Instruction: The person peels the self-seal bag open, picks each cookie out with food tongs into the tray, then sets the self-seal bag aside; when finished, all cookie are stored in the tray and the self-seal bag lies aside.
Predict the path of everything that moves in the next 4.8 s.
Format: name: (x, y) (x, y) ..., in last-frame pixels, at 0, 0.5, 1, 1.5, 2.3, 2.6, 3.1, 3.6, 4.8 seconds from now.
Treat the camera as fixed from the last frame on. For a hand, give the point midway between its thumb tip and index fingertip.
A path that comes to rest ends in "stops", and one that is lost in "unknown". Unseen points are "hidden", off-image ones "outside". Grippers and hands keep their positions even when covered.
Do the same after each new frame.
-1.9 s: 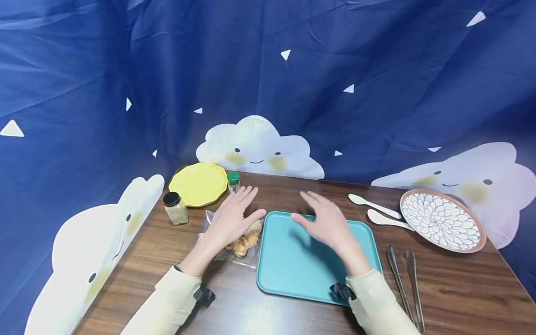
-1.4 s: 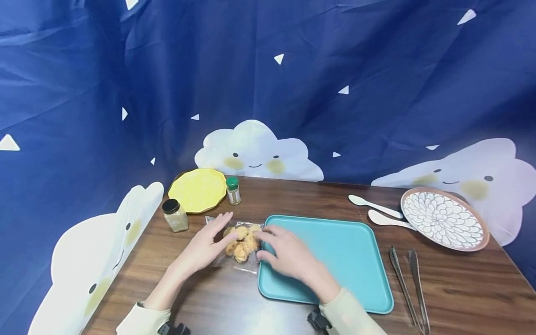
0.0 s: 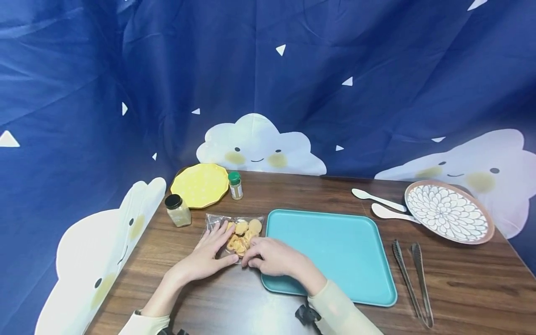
right hand: (251, 263) (255, 263) (255, 262) (276, 257) (261, 236) (262, 236) (276, 235) (266, 225) (262, 238)

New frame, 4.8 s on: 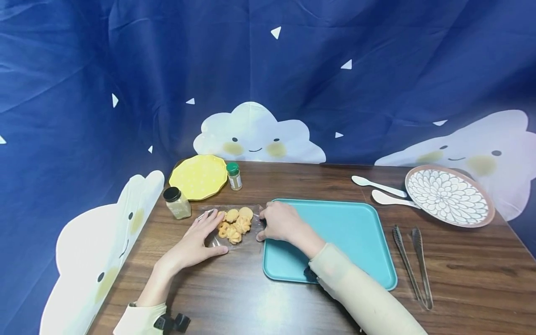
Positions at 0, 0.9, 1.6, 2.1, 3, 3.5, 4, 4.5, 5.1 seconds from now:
metal food tongs: (413, 265) (413, 265) (413, 265) (413, 265) (414, 264) (415, 262) (359, 221) (286, 220) (265, 227)
right hand: (262, 228) (263, 230) (264, 228) (266, 222) (419, 253) (421, 261) (366, 224) (295, 220) (274, 226)

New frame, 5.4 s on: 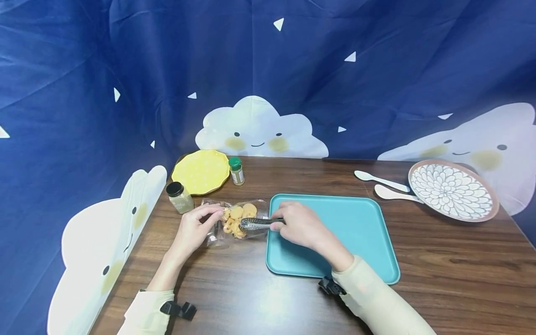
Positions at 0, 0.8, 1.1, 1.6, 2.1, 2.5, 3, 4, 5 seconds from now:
metal food tongs: (267, 223) (262, 230) (264, 229) (266, 231) (311, 213) (319, 211) (322, 218) (266, 222) (264, 225)
pretzel-shaped cookie: hidden hidden (247, 230) (249, 232) (283, 208) (295, 208) (294, 214) stops
right hand: (275, 222) (271, 228) (274, 230) (277, 230) (323, 216) (334, 213) (331, 219) (275, 224) (278, 230)

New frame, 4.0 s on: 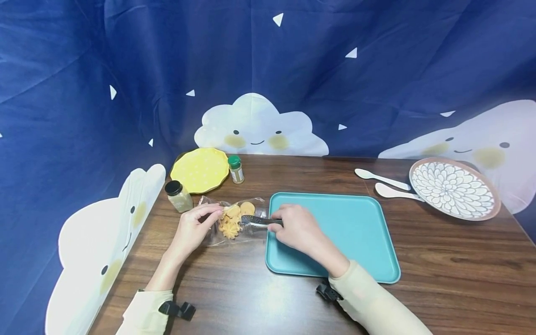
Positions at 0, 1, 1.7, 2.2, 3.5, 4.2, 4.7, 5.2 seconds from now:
metal food tongs: (265, 221) (264, 225) (277, 212) (275, 218) (336, 218) (340, 225) (278, 217) (263, 215)
round swirl cookie: hidden (248, 221) (251, 215) (249, 217) (311, 212) (310, 222) stops
right hand: (274, 223) (277, 229) (287, 215) (286, 221) (351, 219) (349, 227) (289, 221) (277, 219)

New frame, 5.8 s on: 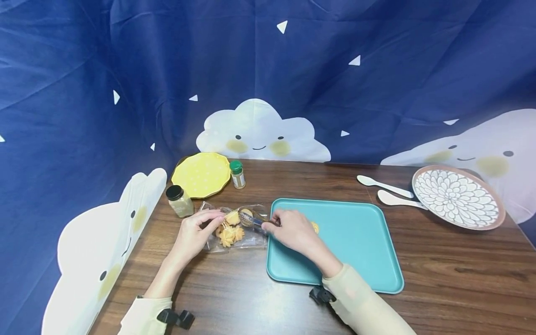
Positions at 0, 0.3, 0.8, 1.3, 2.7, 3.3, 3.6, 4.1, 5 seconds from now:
metal food tongs: (261, 223) (262, 222) (265, 220) (273, 220) (359, 246) (287, 222) (274, 229) (263, 232) (298, 222)
smooth pale round cookie: (245, 217) (246, 217) (247, 215) (253, 213) (334, 231) stops
flower-shaped cookie: (227, 237) (227, 237) (227, 237) (227, 237) (227, 237) (227, 237) (227, 237) (227, 237) (271, 223)
right hand: (275, 227) (273, 228) (276, 226) (285, 226) (370, 250) (300, 223) (284, 226) (273, 230) (313, 221)

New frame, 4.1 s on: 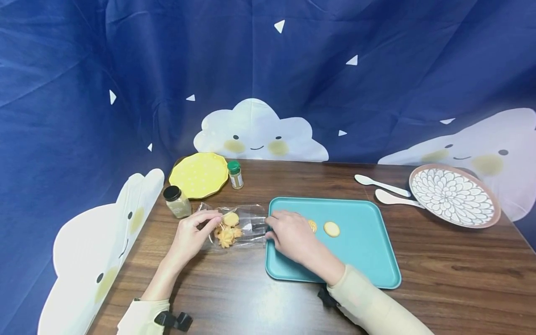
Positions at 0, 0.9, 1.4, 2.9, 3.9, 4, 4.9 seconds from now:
metal food tongs: (261, 232) (296, 222) (319, 250) (261, 228) (285, 226) (298, 228) (338, 257)
flower-shaped cookie: (226, 237) (269, 222) (290, 249) stops
pale ring cookie: (237, 233) (237, 233) (237, 233) (240, 233) (261, 227) (272, 225) (315, 248)
right hand: (272, 230) (311, 221) (333, 247) (272, 228) (301, 229) (313, 229) (357, 257)

